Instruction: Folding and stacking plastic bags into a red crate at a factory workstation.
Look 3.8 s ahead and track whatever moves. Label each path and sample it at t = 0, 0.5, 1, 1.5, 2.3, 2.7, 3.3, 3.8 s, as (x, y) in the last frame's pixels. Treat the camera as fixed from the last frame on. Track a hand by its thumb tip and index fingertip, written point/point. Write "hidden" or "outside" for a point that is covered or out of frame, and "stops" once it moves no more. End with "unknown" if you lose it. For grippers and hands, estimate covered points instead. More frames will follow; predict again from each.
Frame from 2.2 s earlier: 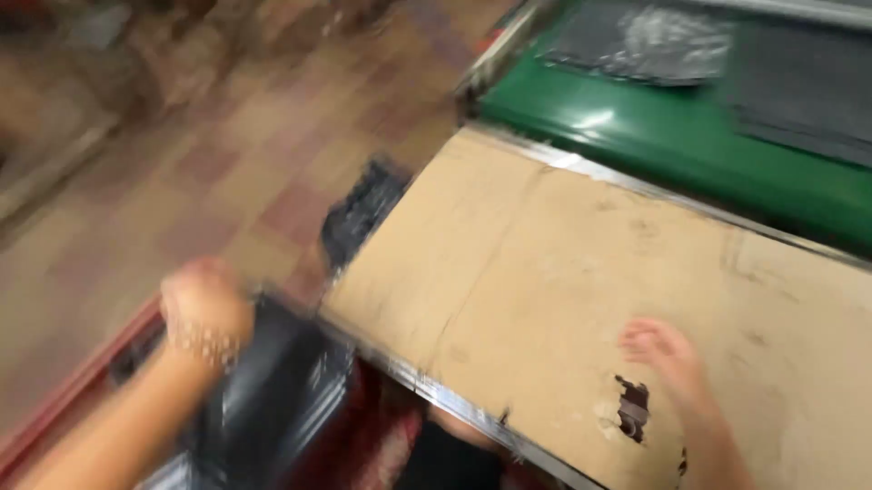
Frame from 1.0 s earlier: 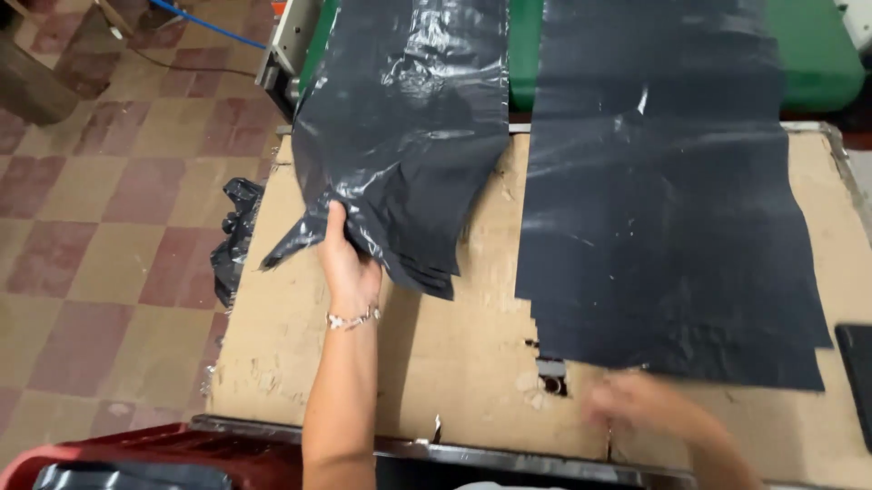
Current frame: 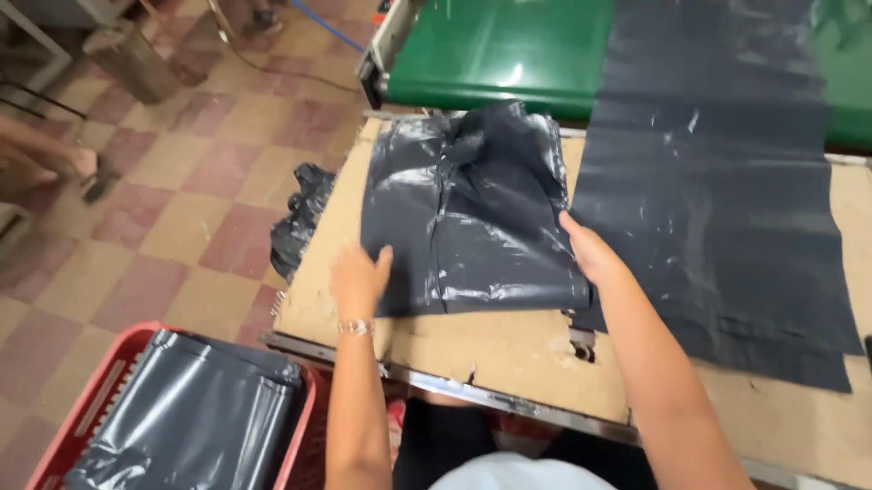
stack of black plastic bags: (470, 218) (473, 211) (464, 238) (467, 241) (466, 291) (463, 296) (486, 316) (526, 326)
left hand: (388, 251)/(362, 257) (374, 280)/(364, 285) (391, 304)/(358, 303) (471, 261)/(461, 238) (375, 227)/(371, 233) (453, 276)/(428, 243) (446, 398)/(433, 402) (458, 311)/(452, 317)
right hand: (551, 214)/(551, 230) (567, 282)/(590, 252) (579, 288)/(591, 259) (526, 162)/(534, 139) (549, 320)/(535, 313) (454, 293)/(465, 249) (462, 405)/(455, 365) (576, 360)/(564, 361)

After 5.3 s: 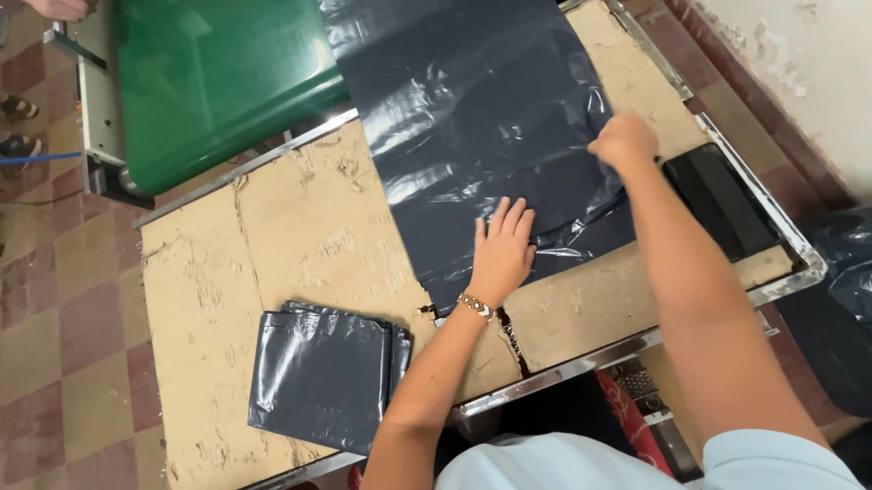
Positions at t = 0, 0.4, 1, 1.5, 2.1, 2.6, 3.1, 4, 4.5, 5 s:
stack of black plastic bags: (327, 377) (327, 377) (327, 377) (327, 377) (327, 377) (327, 377) (356, 361) outside hidden hidden
stack of black plastic bags: (484, 129) (486, 127) (488, 120) (476, 148) (492, 237) (468, 171) (521, 192) (521, 192) (521, 192) (478, 214)
left hand: (531, 252)/(530, 215) (538, 283)/(511, 227) (471, 250)/(469, 234) (464, 261)/(465, 263) (461, 429)/(450, 423) (376, 372)/(373, 352) (300, 337)/(292, 326) outside unknown
right hand: (594, 148)/(603, 144) (587, 154)/(622, 130) (558, 200)/(578, 190) (517, 278)/(514, 265) (646, 335)/(623, 325) (613, 272)/(637, 267) (430, 344)/(414, 300) outside (522, 302)/(516, 291) (604, 128)/(608, 110)

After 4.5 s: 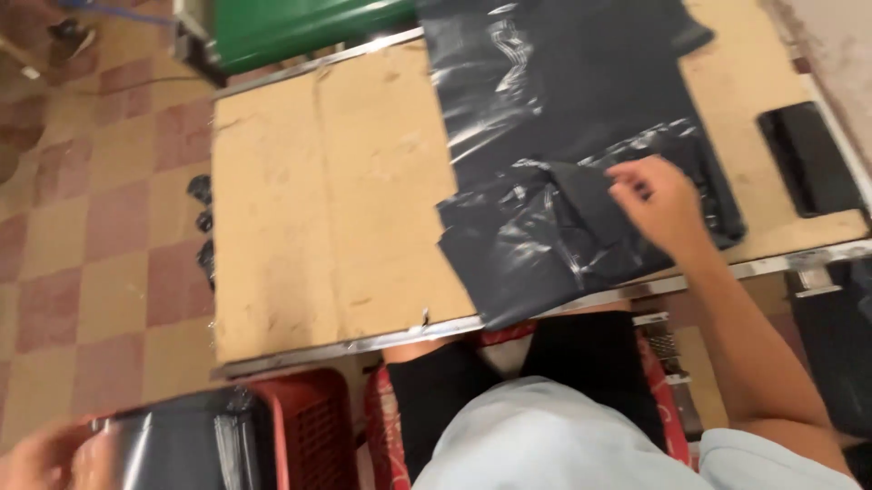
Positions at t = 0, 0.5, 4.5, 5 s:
stack of black plastic bags: (572, 150) (573, 112) hidden (567, 108)
right hand: (609, 189)/(605, 177) (701, 64)/(708, 47) unknown

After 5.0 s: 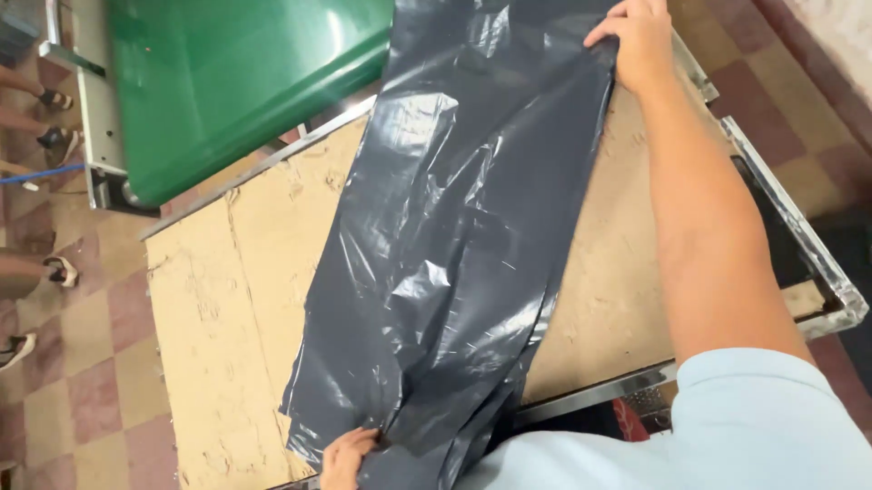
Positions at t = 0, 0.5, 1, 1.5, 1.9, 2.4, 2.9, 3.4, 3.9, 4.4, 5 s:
stack of black plastic bags: (456, 225) (436, 272) (399, 353) (406, 296) (412, 246) (403, 273) (374, 356) (379, 388) (395, 413) (412, 410) (408, 389)
left hand: (378, 460)/(377, 447) (347, 455)/(354, 416) (323, 415)/(288, 395) (372, 451)/(402, 448) (383, 393)/(436, 416) (383, 438)/(359, 447) (234, 482)/(281, 452) (265, 410)/(259, 401) (301, 488)/(308, 451) (351, 462)/(355, 447) (339, 486)/(338, 465)
right hand: (629, 50)/(586, 40) (532, 186)/(526, 148) (405, 371)/(388, 338) (444, 312)/(444, 297) (468, 287)/(470, 281) (461, 293)/(460, 283) (435, 464)/(393, 447) (453, 467)/(421, 449) (499, 482)/(501, 478) (483, 449)/(491, 425) (485, 431)/(487, 409)

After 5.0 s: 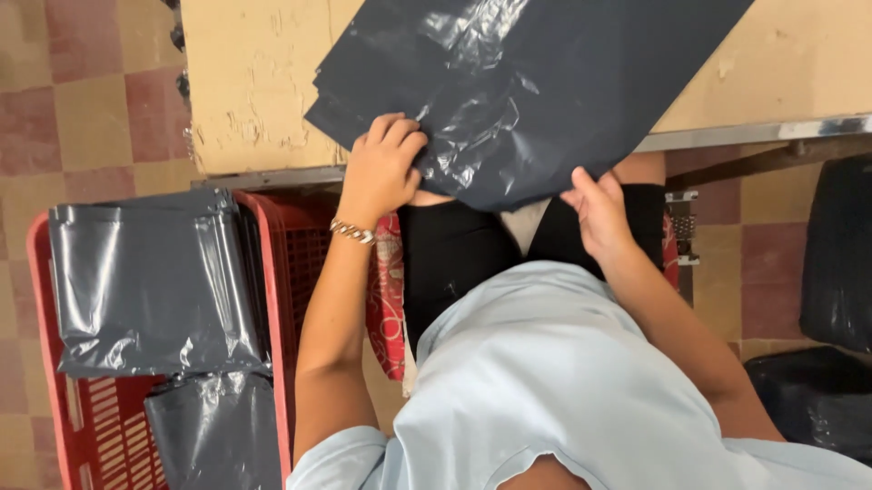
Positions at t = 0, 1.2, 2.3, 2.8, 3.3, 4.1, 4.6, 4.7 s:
stack of black plastic bags: (525, 82) (663, 60) outside outside (579, 6) (566, 60) (561, 28) (545, 13)
left hand: (414, 164)/(419, 142) (396, 258)/(365, 269) outside (442, 118)/(418, 95) outside outside outside outside
right hand: (577, 168)/(581, 153) (855, 251)/outside outside (726, 76)/(755, 64) outside (715, 56)/(723, 54) outside outside

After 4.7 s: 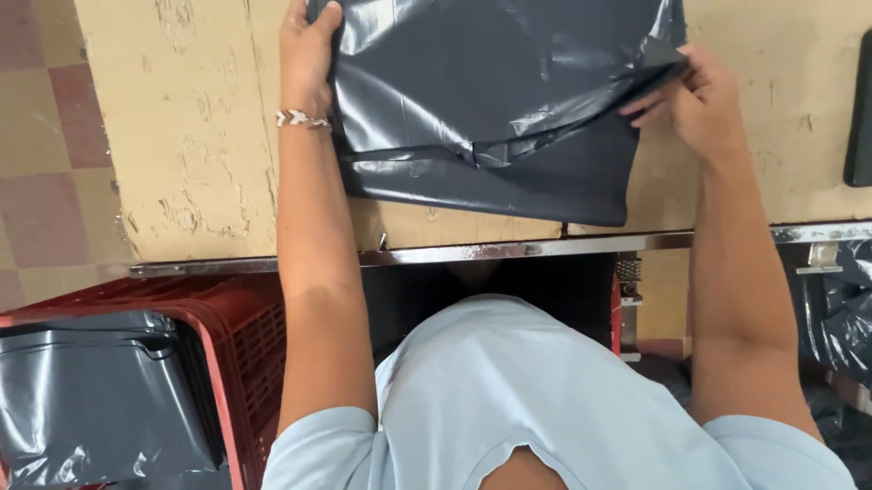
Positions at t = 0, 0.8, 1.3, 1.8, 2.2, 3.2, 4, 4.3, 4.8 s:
stack of black plastic bags: (493, 102) (480, 126) (486, 134) (482, 131) (484, 138) (608, 125) (381, 299) outside outside
left hand: (337, 10)/(336, 8) (318, 167)/(331, 136) (397, 221)/(386, 193) (444, 212)/(437, 214) (382, 210)/(392, 219) (517, 91)/(496, 99) (301, 358)/(218, 342) unknown
right hand: (662, 80)/(649, 78) (616, 197)/(608, 185) (604, 210)/(596, 222) (600, 202)/(597, 219) (657, 225)/(626, 202) (641, 204)/(605, 208) (470, 262)/(435, 211) outside/(238, 489) outside

